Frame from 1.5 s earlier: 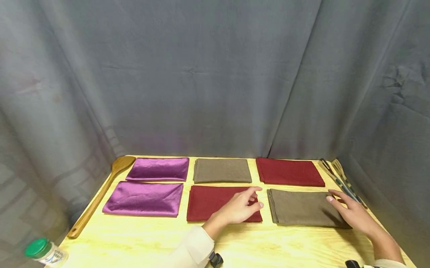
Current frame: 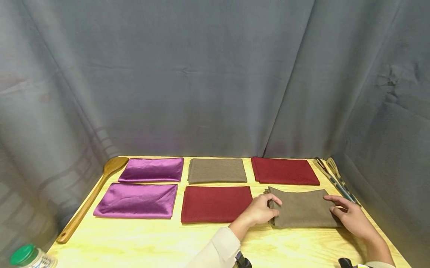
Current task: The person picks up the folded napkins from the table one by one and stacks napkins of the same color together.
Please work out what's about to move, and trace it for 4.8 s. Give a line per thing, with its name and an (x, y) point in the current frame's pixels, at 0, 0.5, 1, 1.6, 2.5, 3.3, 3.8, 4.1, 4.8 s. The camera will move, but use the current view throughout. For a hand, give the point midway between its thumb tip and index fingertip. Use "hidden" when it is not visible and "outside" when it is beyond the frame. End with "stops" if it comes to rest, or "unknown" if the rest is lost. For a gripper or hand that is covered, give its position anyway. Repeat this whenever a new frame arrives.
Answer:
folded gray-brown napkin: (303, 208) (300, 205) (287, 190) (253, 170) (222, 164) (218, 166) stops
left hand: (284, 212) (278, 206) (261, 187) (228, 170) (198, 164) (195, 168) (195, 170) (193, 170) (187, 194)
right hand: (332, 204) (330, 203) (320, 188) (285, 168) (250, 159) (245, 163) (245, 165) (248, 165) (258, 186)

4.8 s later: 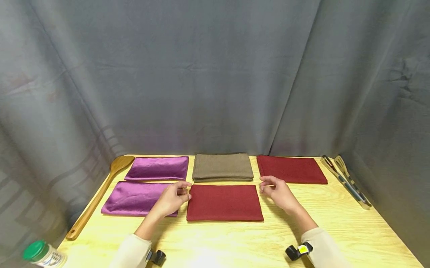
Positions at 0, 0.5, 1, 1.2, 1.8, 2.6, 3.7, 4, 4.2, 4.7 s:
left hand: (192, 193) (194, 203) (194, 205) (196, 206) (198, 208) (201, 210) (205, 211) (203, 209) (202, 206) (202, 198)
right hand: (264, 185) (263, 197) (260, 199) (260, 199) (259, 200) (257, 200) (251, 207) (253, 206) (255, 204) (260, 197)

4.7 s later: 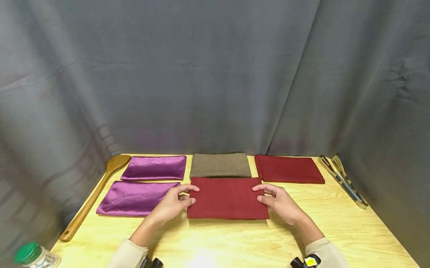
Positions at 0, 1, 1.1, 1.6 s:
folded dark red napkin: (227, 198) (249, 179) (252, 177) (271, 169)
left hand: (199, 198) (218, 178) (222, 176) (245, 167)
right hand: (258, 197) (284, 176) (287, 175) (304, 165)

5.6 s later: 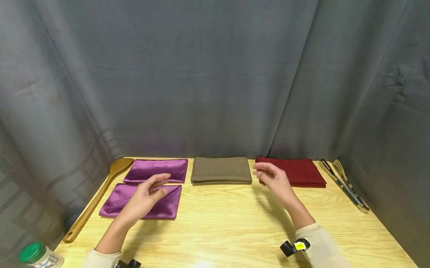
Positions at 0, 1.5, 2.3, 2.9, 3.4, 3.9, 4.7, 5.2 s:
folded purple satin napkin: (141, 201) (141, 201) (143, 203) (143, 207) (143, 210) (143, 210) (147, 206) (148, 206)
left hand: (169, 184) (109, 200) (113, 195) (117, 197) (116, 202) unknown
right hand: (258, 171) (190, 197) (179, 203) (175, 206) (175, 208) (174, 211) (180, 206) (180, 206)

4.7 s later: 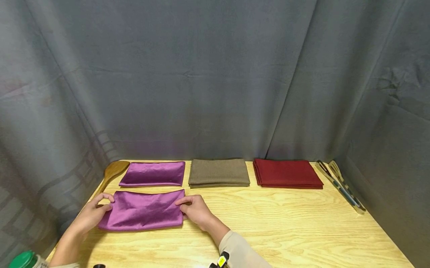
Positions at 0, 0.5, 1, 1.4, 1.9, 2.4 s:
folded purple satin napkin: (144, 211) (145, 211) (145, 206) (146, 187) (151, 168) (154, 164)
left hand: (112, 206) (117, 207) (116, 199) (115, 181) (123, 161) (127, 159)
right hand: (178, 210) (178, 210) (177, 205) (181, 185) (182, 167) (181, 165)

